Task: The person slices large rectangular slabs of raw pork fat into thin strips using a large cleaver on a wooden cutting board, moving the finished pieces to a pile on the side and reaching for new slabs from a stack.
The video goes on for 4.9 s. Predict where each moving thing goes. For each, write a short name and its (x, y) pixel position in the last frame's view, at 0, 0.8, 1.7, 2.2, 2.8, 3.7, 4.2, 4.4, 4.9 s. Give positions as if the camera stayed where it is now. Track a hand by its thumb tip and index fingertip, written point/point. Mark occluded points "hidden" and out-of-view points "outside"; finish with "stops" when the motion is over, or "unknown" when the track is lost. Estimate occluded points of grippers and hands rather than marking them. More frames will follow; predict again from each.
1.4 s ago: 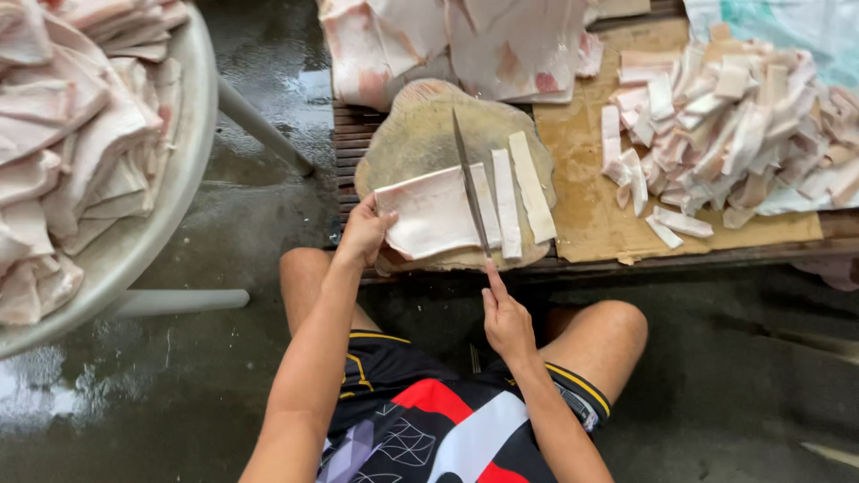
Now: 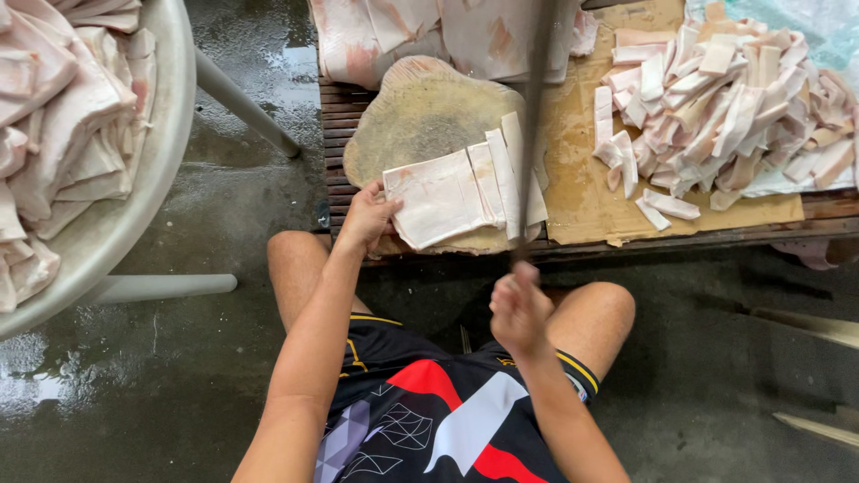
long steel cleaver: (533, 127) (500, 203) (554, 141) (472, 187) (443, 172) (462, 173) (453, 141) (594, 115) (451, 208)
rectangular pork fat slab: (435, 200) (428, 190) (434, 192) (430, 192) (427, 189) (426, 198) (428, 200) (427, 194) (415, 186)
left hand: (400, 201)/(397, 184) (405, 192)/(397, 176) (408, 216)/(408, 220) (410, 207)/(410, 208) (415, 205)/(414, 208) (417, 206)/(416, 212) (414, 204)/(414, 212) (415, 201)/(413, 209) (401, 198)/(404, 205)
right hand: (499, 285)/(519, 261) (499, 264)/(513, 234) (528, 309)/(558, 276) (490, 276)/(497, 244) (468, 276)/(471, 240) (473, 276)/(481, 242) (479, 289)/(487, 249) (511, 316)/(544, 299) (471, 273)/(475, 247)

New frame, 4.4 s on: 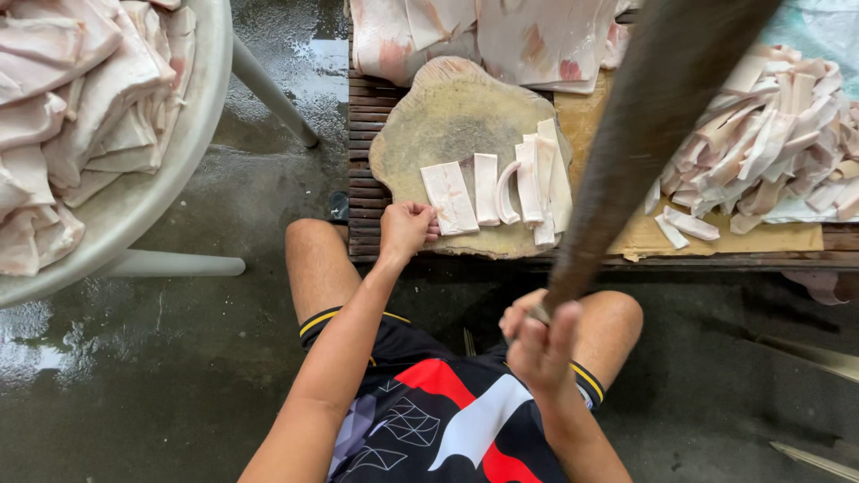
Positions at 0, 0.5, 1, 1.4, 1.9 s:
long steel cleaver: (638, 134) (472, 214) (501, 171) (604, 210) (568, 203)
rectangular pork fat slab: (450, 199) (438, 190) (470, 185) hidden hidden
bunch of pork fat strips: (528, 184) (528, 184) (528, 184) (507, 195) (511, 193)
left hand: (437, 205)/(434, 213) (424, 200)/(426, 207) (480, 183)/(460, 179) (575, 201)/(525, 151) (544, 205)/(498, 145)
right hand: (534, 327)/(573, 313) (487, 281)/(493, 255) (499, 273)/(506, 272) (560, 284)/(562, 286) (542, 272)/(545, 276)

